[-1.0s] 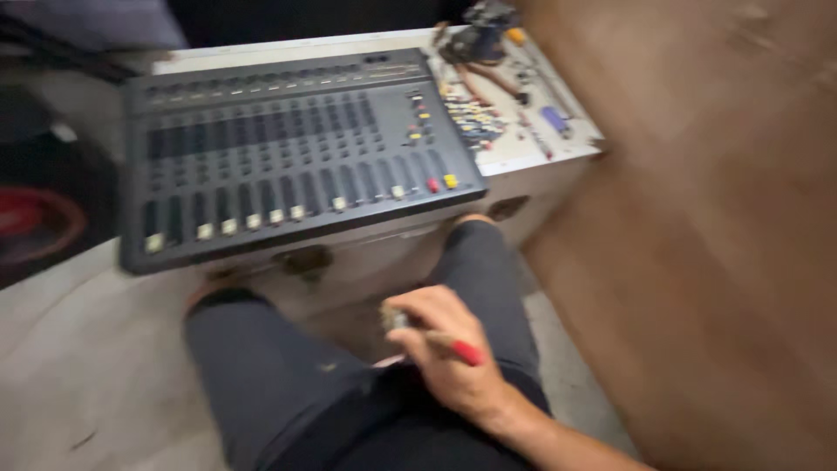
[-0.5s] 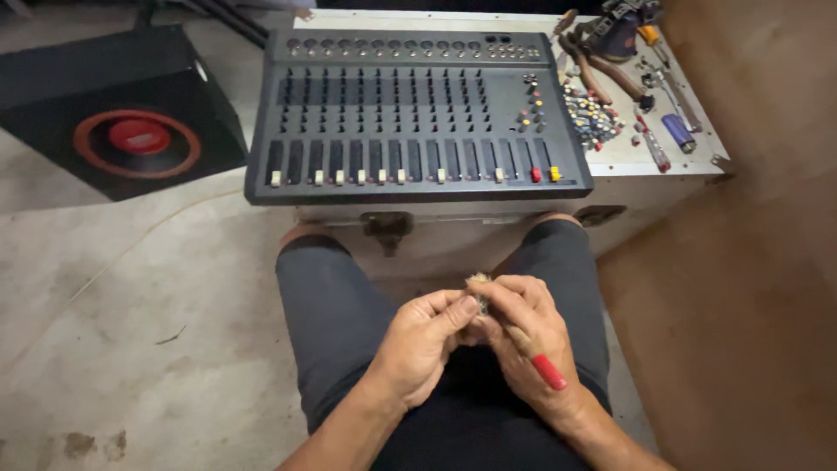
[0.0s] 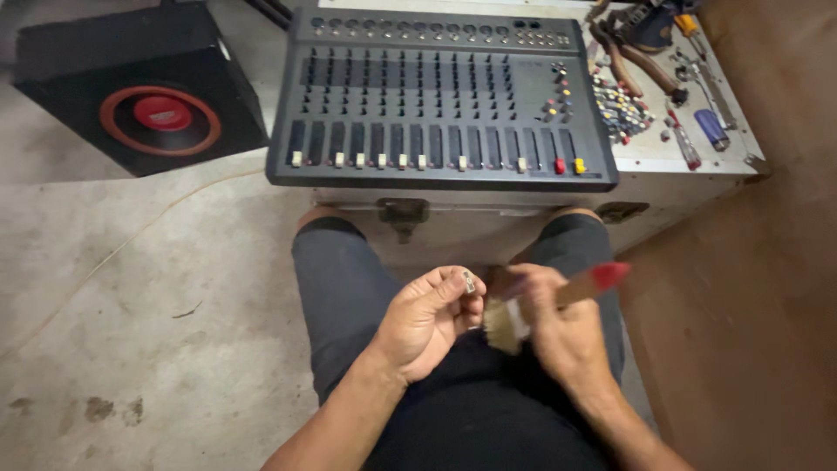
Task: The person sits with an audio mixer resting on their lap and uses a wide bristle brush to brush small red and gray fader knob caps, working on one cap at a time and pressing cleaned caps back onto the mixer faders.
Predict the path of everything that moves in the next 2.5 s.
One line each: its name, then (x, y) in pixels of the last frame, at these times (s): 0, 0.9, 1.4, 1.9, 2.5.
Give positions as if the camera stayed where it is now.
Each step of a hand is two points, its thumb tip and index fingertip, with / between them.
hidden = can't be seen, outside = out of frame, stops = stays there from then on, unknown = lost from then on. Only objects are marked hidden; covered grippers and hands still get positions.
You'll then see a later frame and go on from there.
wide bristle brush with red-tipped wooden handle: (549, 301) (550, 311) (569, 306) (555, 311) (563, 308)
left hand: (456, 278)/(470, 288) (448, 272)/(457, 276) (446, 271)/(457, 268) (457, 273)/(468, 272) (447, 276)/(458, 273)
right hand: (532, 274)/(514, 271) (511, 304)/(503, 296) (529, 289)/(523, 279) (515, 296)/(509, 290) (521, 300)/(515, 293)

